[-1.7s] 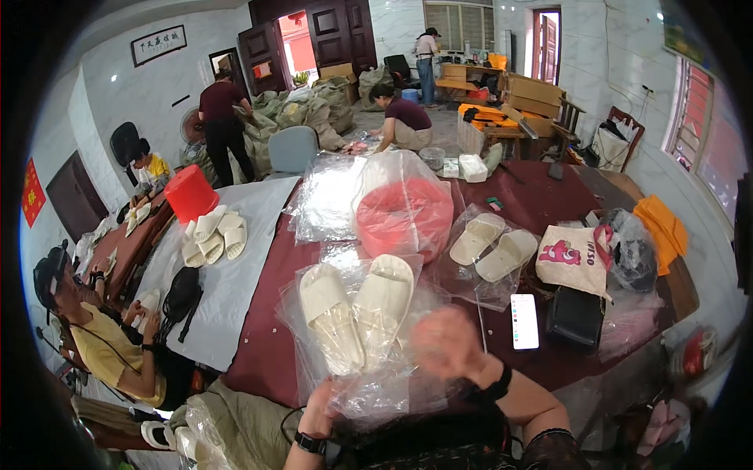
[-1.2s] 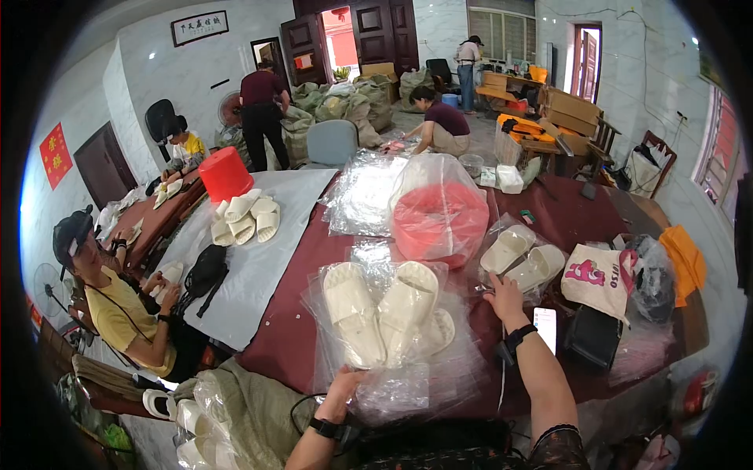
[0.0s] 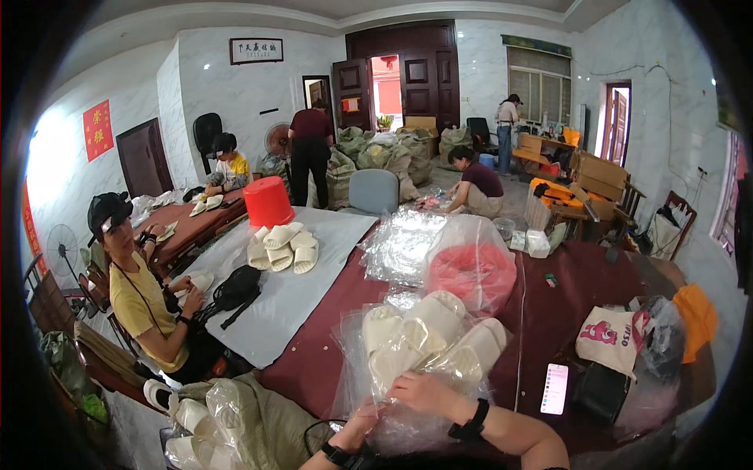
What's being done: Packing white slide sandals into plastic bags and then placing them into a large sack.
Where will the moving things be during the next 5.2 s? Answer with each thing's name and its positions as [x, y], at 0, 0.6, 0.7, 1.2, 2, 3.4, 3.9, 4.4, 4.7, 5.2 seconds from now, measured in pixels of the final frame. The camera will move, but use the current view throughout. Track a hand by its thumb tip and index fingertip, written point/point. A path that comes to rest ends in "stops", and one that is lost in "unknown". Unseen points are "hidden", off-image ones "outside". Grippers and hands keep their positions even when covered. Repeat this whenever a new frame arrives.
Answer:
bagged pair of white slide sandals: [400, 329] [403, 342] [402, 341] [401, 348] [403, 359] [405, 379] [411, 375] [420, 371] [420, 371] [428, 364]
bagged pair of white slide sandals: [441, 350] [450, 363] [449, 363] [456, 376] [451, 386] [454, 409] [458, 399] [469, 397] [468, 399] [473, 389]
bagged pair of white slide sandals: [455, 377] [455, 377] [455, 377] [455, 377] [455, 377] [450, 369] [458, 365] [471, 359] [472, 361] [477, 352]
left hand: [389, 410]/[391, 402] [399, 399]/[411, 406] [393, 399]/[406, 406] [399, 414]/[413, 415] [406, 420]/[408, 420] [410, 428]/[410, 421] [415, 426]/[414, 415] [425, 421]/[422, 409] [428, 427]/[422, 413] [427, 418]/[420, 405]
right hand: [404, 400]/[391, 395] [401, 422]/[393, 415] [399, 429]/[391, 417] [417, 449]/[404, 430] [467, 438]/[472, 425] [462, 451]/[464, 431] [464, 446]/[468, 429] [477, 436]/[478, 426] [474, 437]/[475, 429] [479, 435]/[482, 427]

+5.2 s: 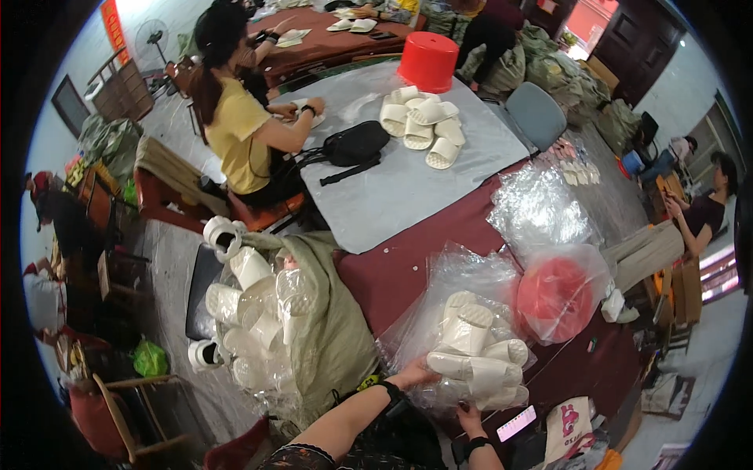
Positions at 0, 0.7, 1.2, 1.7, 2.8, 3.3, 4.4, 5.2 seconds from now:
bagged pair of white slide sandals: [473, 329] [470, 317] [466, 317] [466, 316] [206, 278] [250, 318] [252, 307] [243, 310]
bagged pair of white slide sandals: [482, 377] [480, 365] [477, 365] [475, 367] [209, 317] [223, 321] stops
bagged pair of white slide sandals: [508, 352] [505, 339] [502, 339] [501, 339] [238, 237] [279, 315] [288, 301] [288, 294]
left hand: [440, 377]/[443, 360] [438, 367]/[439, 358] [436, 370]/[437, 355] [435, 369]/[433, 356] [178, 358]/[171, 334] [268, 381]/[266, 357] [266, 370]/[257, 353] [296, 376]/[275, 349]
right hand: [454, 405]/[460, 399] [453, 395]/[457, 390] [451, 398]/[454, 392] [446, 397]/[452, 391] [335, 384]/[345, 369] [376, 375]/[385, 368] [443, 300]/[451, 289] [474, 288]/[472, 285]

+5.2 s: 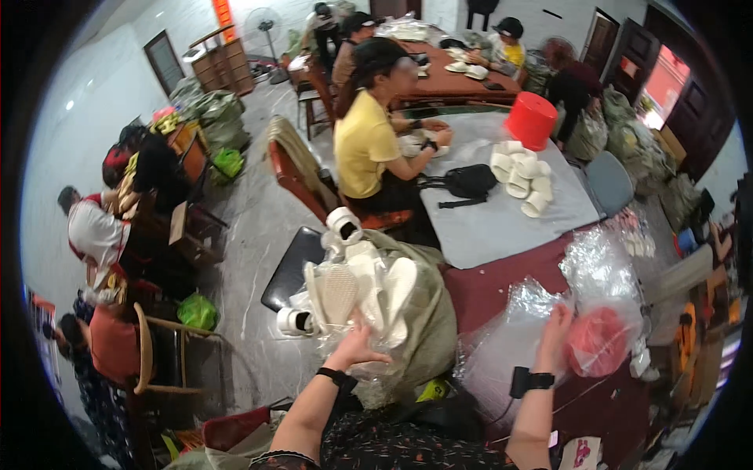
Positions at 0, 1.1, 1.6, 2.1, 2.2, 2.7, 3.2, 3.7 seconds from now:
bagged pair of white slide sandals: [351, 296] [341, 305] [343, 298] [366, 298] [366, 296] [349, 298] [335, 300] [342, 295]
bagged pair of white slide sandals: [394, 291] [384, 290] [384, 315] [439, 334] [481, 340] [511, 334] stops
red-backed chair with black seat and draped cloth: [241, 437] [241, 437] [241, 437] [241, 437] [241, 437] [241, 437] [241, 437] [289, 453]
left hand: [383, 359]/[367, 335] [323, 334]/[304, 316] [350, 333]/[332, 313] [357, 342]/[347, 317] [367, 350]/[352, 317] [380, 348]/[359, 315] [366, 351]/[349, 333] outside
right hand: [541, 307]/[539, 306] [353, 307]/[381, 299] [374, 318]/[378, 312] [462, 340]/[458, 334] [500, 352]/[502, 343] [501, 338]/[530, 318] [365, 343]/[359, 311] [379, 337]/[362, 306]

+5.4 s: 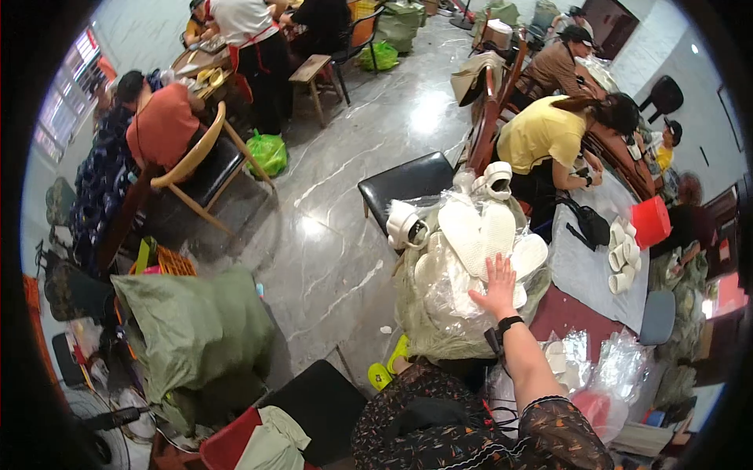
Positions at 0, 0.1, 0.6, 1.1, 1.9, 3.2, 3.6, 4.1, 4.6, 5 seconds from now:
bagged pair of white slide sandals: hidden [486, 233] [478, 237] [483, 242] [495, 248] [488, 244] [479, 239] [478, 238] [492, 246] [488, 268]
white clog with charms: [495, 181] [495, 181] [495, 181] [495, 181] [495, 181] [495, 181] [495, 181] [490, 176] [538, 170] [594, 299]
white clog with charms: [407, 226] [407, 226] [407, 226] [407, 229] [468, 209] [540, 416] stops
red-backed chair with black seat and draped cloth: [288, 432] [292, 424] hidden hidden hidden hidden hidden outside stops
left hand: [204, 457]/[194, 456] [240, 444]/[223, 439] [398, 259]/[390, 228] [394, 229]/[397, 204] [450, 208]/[456, 179] [525, 300]/[524, 300] [453, 197]/[453, 178] [485, 175]/[499, 162] [523, 160]/[541, 145] [585, 250]/[583, 258]

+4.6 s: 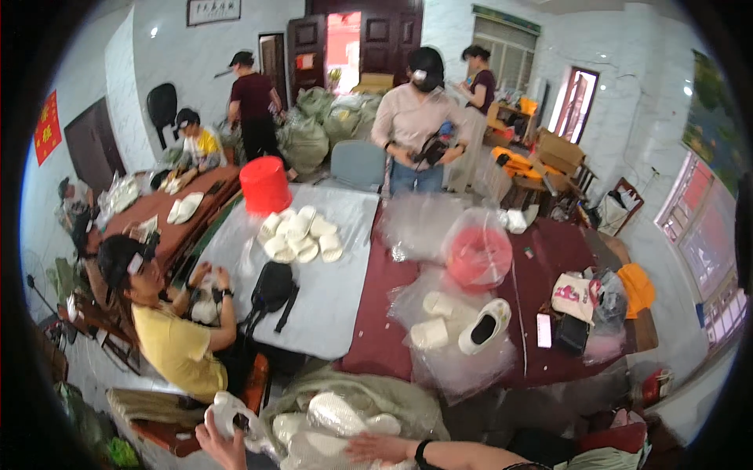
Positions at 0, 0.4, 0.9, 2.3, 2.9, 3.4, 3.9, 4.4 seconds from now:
bagged pair of white slide sandals: [327, 441] [349, 436] [320, 445] [327, 460] stops
white clog with charms: [239, 422] [370, 341] [461, 317] stops
large green woven sack: [353, 421] [353, 421] [353, 421] [355, 437] [354, 445] [354, 443] [355, 436] [345, 443]
left hand: [231, 433]/[207, 413] [318, 366]/[324, 356] [433, 364]/[421, 359] outside outside outside outside outside
right hand: [376, 468]/[348, 460] [369, 459]/[346, 453] outside/[342, 464] [353, 373]/[355, 355] [314, 393]/[316, 386] [301, 363]/[304, 359] [272, 406]/[272, 397] [261, 404]/[262, 402]

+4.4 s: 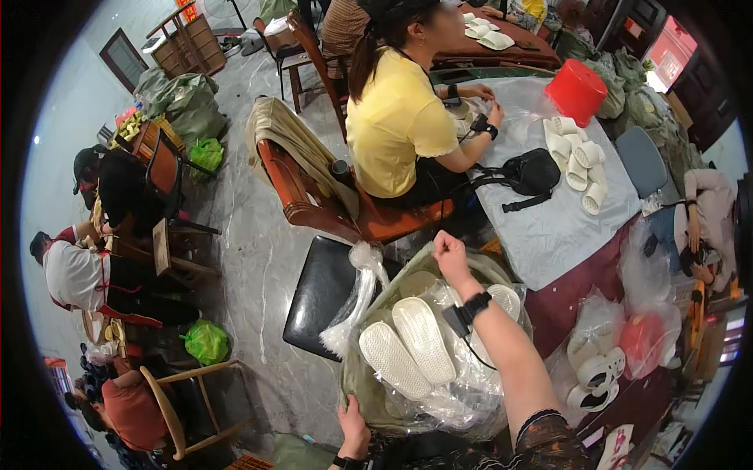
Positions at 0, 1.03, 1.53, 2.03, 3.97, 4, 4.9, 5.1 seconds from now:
bagged pair of white slide sandals: [411, 350] [435, 357] [442, 392] [420, 454] hidden hidden hidden hidden
large green woven sack: [433, 343] [473, 379] [464, 432] outside outside outside outside outside
left hand: [349, 395]/[354, 392] [365, 443]/[380, 443] [334, 438]/[348, 445] [339, 462]/[350, 469] [307, 437]/[308, 445] [305, 441]/[307, 447] [354, 469]/[354, 467] [355, 466]/[361, 457]
right hand: [434, 251]/[441, 252] [503, 376]/[497, 374] [485, 438]/[480, 428] outside outside outside outside outside

